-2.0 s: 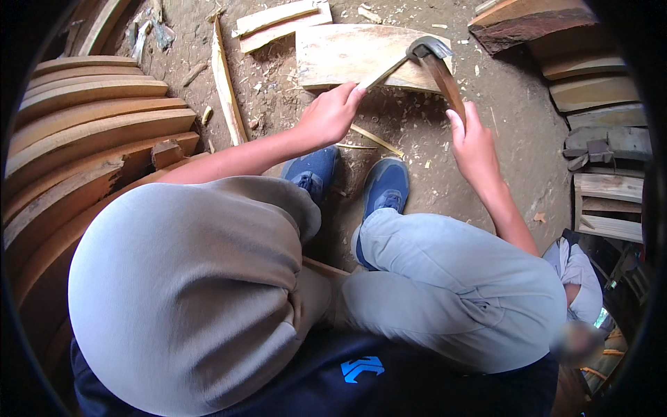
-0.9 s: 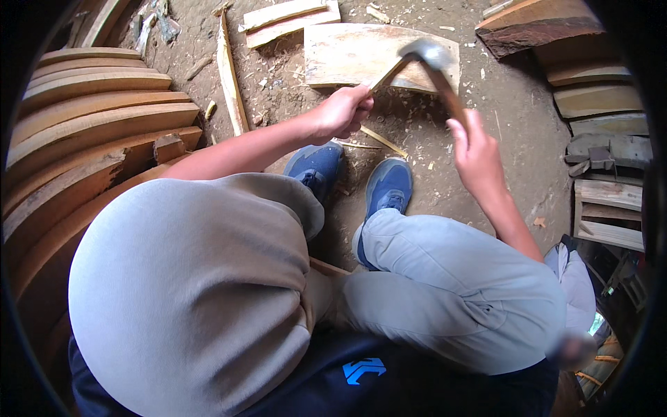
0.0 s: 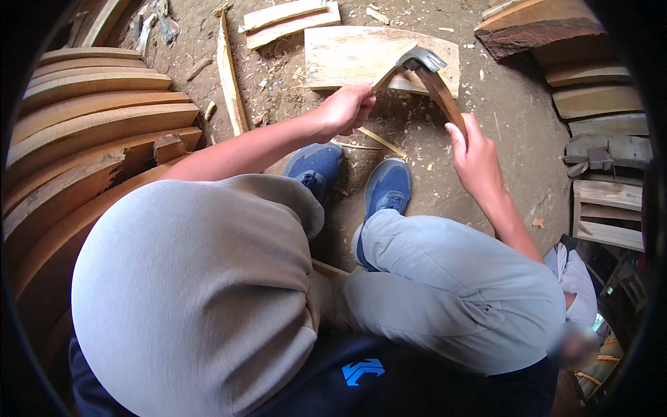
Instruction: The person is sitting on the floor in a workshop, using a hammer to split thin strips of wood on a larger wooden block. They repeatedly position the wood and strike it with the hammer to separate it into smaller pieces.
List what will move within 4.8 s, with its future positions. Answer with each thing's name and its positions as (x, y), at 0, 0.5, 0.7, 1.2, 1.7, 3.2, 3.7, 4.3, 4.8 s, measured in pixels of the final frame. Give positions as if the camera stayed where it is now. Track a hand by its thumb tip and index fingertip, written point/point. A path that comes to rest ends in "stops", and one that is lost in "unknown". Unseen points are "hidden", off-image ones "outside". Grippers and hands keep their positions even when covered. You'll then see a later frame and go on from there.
claw hammer with wooden handle: (441, 93) (441, 91) (482, 76) (458, 85) (447, 89) (443, 87) (476, 67) (455, 86) (467, 105)
thin pale wood strip: (380, 82) (382, 81) (389, 75) (392, 80) (387, 80) (388, 79) (387, 74) (409, 98) (394, 140)
left hand: (375, 84)/(370, 106) (374, 80)/(368, 104) (377, 81)/(371, 104) (378, 82)/(375, 106) (375, 83)/(375, 107) (375, 84)/(365, 105) (370, 86)/(366, 109) (382, 104)/(366, 126) (384, 132)/(360, 151)
right hand: (455, 129)/(459, 121) (456, 123)/(463, 117) (471, 115)/(476, 111) (463, 118)/(469, 113) (458, 126)/(464, 116) (457, 115)/(464, 110) (475, 101)/(480, 98) (448, 109)/(464, 86) (434, 136)/(434, 131)

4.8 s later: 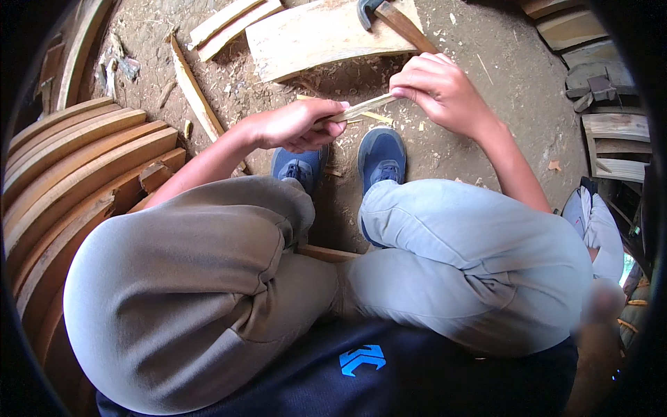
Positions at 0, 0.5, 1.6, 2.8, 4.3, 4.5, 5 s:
claw hammer with wooden handle: (413, 34) (413, 34) (413, 34) (413, 34) (412, 30) (425, 27) (378, 51)
thin pale wood strip: (359, 108) (355, 117) (355, 127) (337, 128) (322, 36) (326, 39) (333, 38)
left hand: (347, 103)/(327, 130) (346, 105)/(319, 131) (338, 121)/(311, 139) (294, 68)/(297, 111) (314, 73)/(313, 90) (326, 73)/(323, 94) (331, 62)/(327, 87)
right hand: (401, 93)/(400, 87) (392, 99)/(395, 93) (404, 112)/(402, 109) (384, 144)/(378, 145) (425, 51)/(435, 35) (438, 54)/(438, 41) (406, 71)/(403, 47)

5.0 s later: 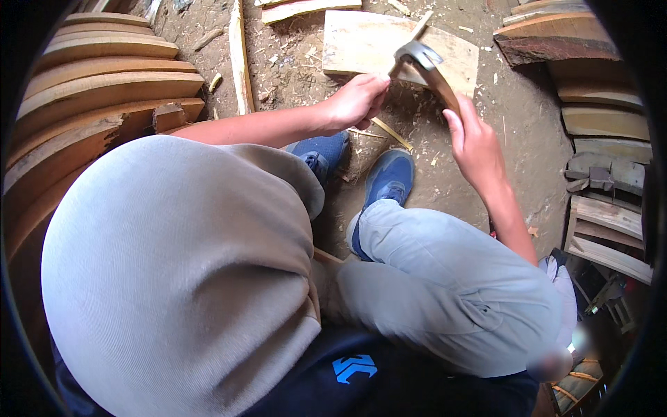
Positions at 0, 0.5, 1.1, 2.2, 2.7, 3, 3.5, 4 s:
claw hammer with wooden handle: (439, 85) (461, 72) (448, 72) (472, 47) (463, 81) (467, 76) stops
thin pale wood strip: (403, 56) (400, 58) (408, 55) (402, 47) outside outside outside (436, 48)
left hand: (392, 76)/(379, 96) (393, 74)/(387, 93) (394, 77)/(386, 96) (388, 76)/(380, 96) (356, 33)/(353, 58) outside outside outside
right hand: (455, 112)/(459, 92) (457, 104)/(463, 88) (460, 99)/(466, 89) (476, 73)/(478, 69) (459, 91)/(466, 72) (503, 53)/(503, 36) (475, 1)/(468, 2) (458, 56)/(454, 49)

